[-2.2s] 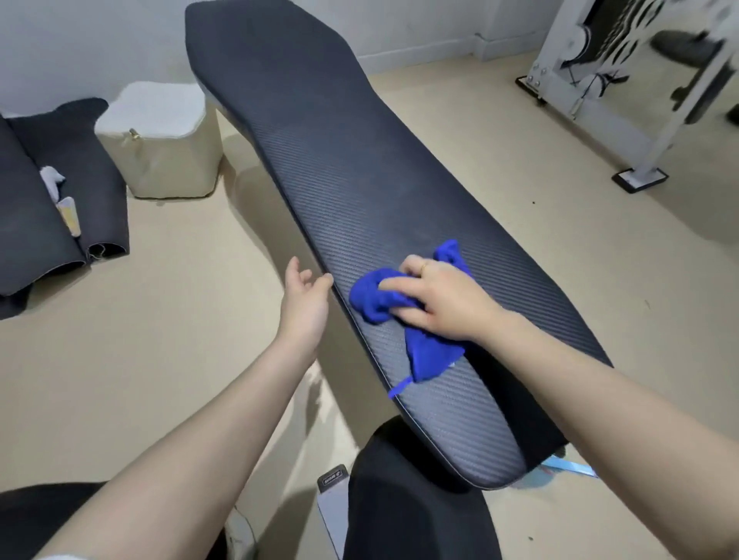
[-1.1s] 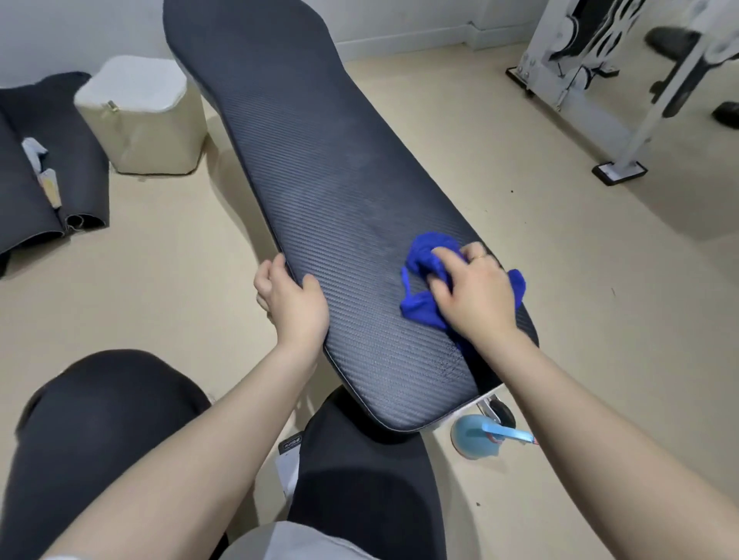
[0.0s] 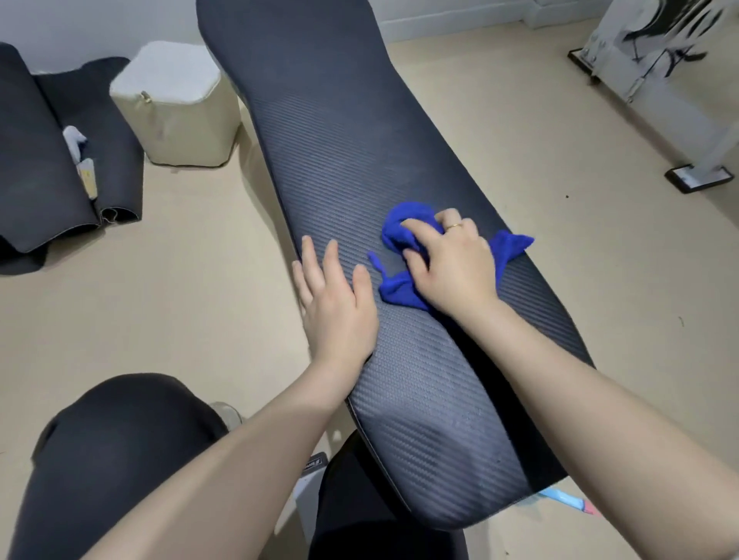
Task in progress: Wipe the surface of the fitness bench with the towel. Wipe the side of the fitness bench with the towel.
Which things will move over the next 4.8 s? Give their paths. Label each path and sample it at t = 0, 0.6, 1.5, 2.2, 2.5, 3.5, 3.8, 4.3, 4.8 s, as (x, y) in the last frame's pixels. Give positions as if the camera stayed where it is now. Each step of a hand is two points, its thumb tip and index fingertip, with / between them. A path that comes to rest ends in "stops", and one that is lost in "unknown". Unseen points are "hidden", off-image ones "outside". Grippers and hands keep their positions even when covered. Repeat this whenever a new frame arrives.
blue towel: (423, 254) (510, 398) (378, 395) (402, 426) (524, 495) (497, 533) (616, 461) (624, 397) (625, 368)
left hand: (356, 262)/(330, 236) (339, 270)/(312, 245) (319, 308)/(349, 316) (335, 280)/(340, 282) (351, 366)/(363, 373) (418, 376)/(403, 413) (423, 410)/(412, 453) (618, 372)/(610, 369) (609, 350)/(628, 343)
right hand: (410, 245)/(409, 223) (510, 397)/(484, 371) (367, 399)/(370, 358) (383, 447)/(388, 411) (528, 513)/(520, 458) (507, 523)/(496, 498) (628, 475)/(638, 447) (639, 406)/(629, 387) (628, 349)/(653, 357)

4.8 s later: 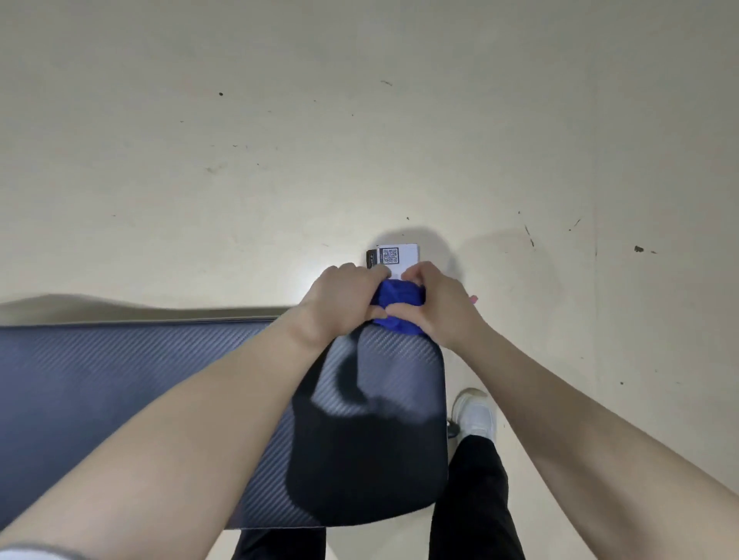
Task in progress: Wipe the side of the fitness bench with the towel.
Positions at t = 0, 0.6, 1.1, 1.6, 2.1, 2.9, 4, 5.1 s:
blue towel: (400, 303) (352, 314) (386, 317) (289, 307) (207, 312) (218, 308) outside outside
left hand: (383, 306)/(383, 270) (312, 305)/(333, 307) (365, 303)/(360, 311) (259, 305)/(267, 308) (184, 318)/(189, 314) (194, 307)/(194, 312) outside outside
right hand: (388, 305)/(400, 273) (362, 316)/(362, 312) (410, 319)/(411, 331) (311, 307)/(318, 311) (216, 315)/(234, 317) (245, 305)/(262, 296) outside/(31, 316) outside

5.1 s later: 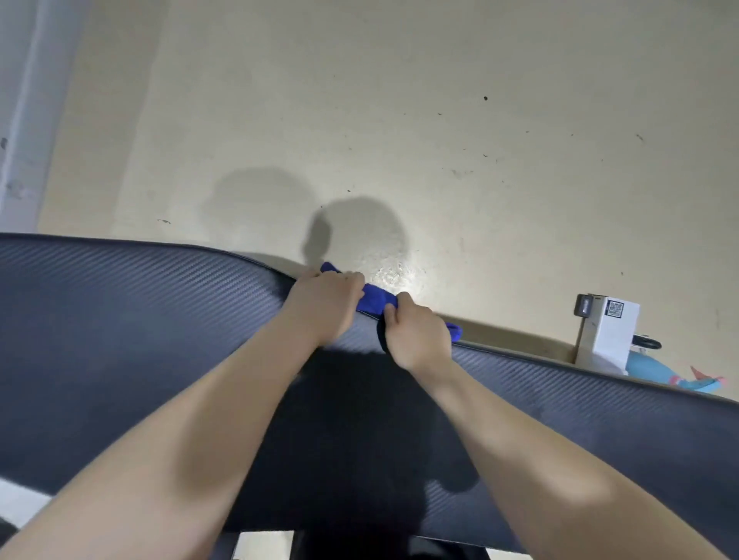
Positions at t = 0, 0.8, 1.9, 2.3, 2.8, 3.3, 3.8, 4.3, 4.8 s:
blue towel: (375, 300) (242, 247) (73, 228) outside outside outside outside outside outside
left hand: (356, 281)/(352, 286) (205, 243)/(205, 258) (23, 227)/(39, 228) outside outside outside outside outside outside
right hand: (390, 299)/(397, 307) (261, 260)/(279, 253) (94, 226)/(114, 235) outside outside outside outside outside outside

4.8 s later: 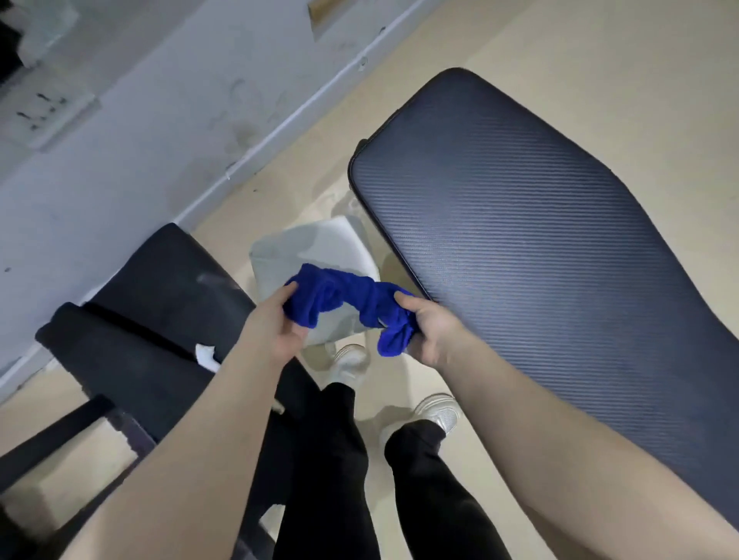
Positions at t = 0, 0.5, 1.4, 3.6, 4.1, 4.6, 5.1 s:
blue towel: (350, 298) (347, 219) (382, 261) hidden hidden (620, 468) (695, 542)
left hand: (303, 288)/(314, 280) (325, 202)/(332, 198) (363, 252)/(387, 237) unknown
right hand: (392, 297)/(385, 302) (371, 240)/(372, 219) (397, 272)/(396, 253) unknown

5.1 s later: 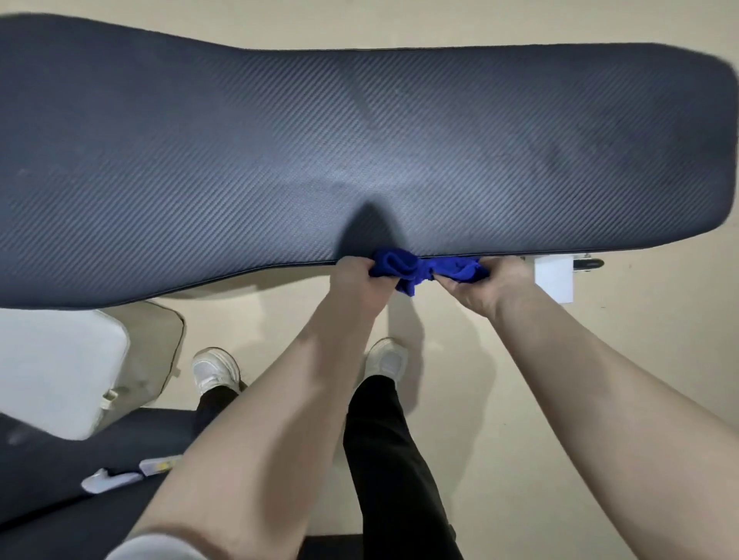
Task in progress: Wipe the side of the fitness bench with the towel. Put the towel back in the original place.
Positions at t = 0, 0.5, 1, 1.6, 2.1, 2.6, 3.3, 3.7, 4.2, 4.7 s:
blue towel: (423, 269) (433, 271) (393, 276) (456, 273) (648, 258) (713, 243) (561, 263) (177, 419) outside outside
left hand: (365, 260)/(386, 270) (405, 261)/(418, 264) (359, 281)/(367, 276) (421, 281)/(436, 261) (602, 272)/(600, 249) (684, 264)/(673, 249) (497, 290)/(529, 273) (205, 435)/(179, 443) outside outside
right hand: (468, 257)/(446, 240) (464, 262)/(454, 243) (426, 261)/(416, 243) (484, 261)/(493, 246) (680, 245)/(694, 238) outside/(727, 174) (625, 239)/(633, 236) (110, 402)/(117, 417) outside outside

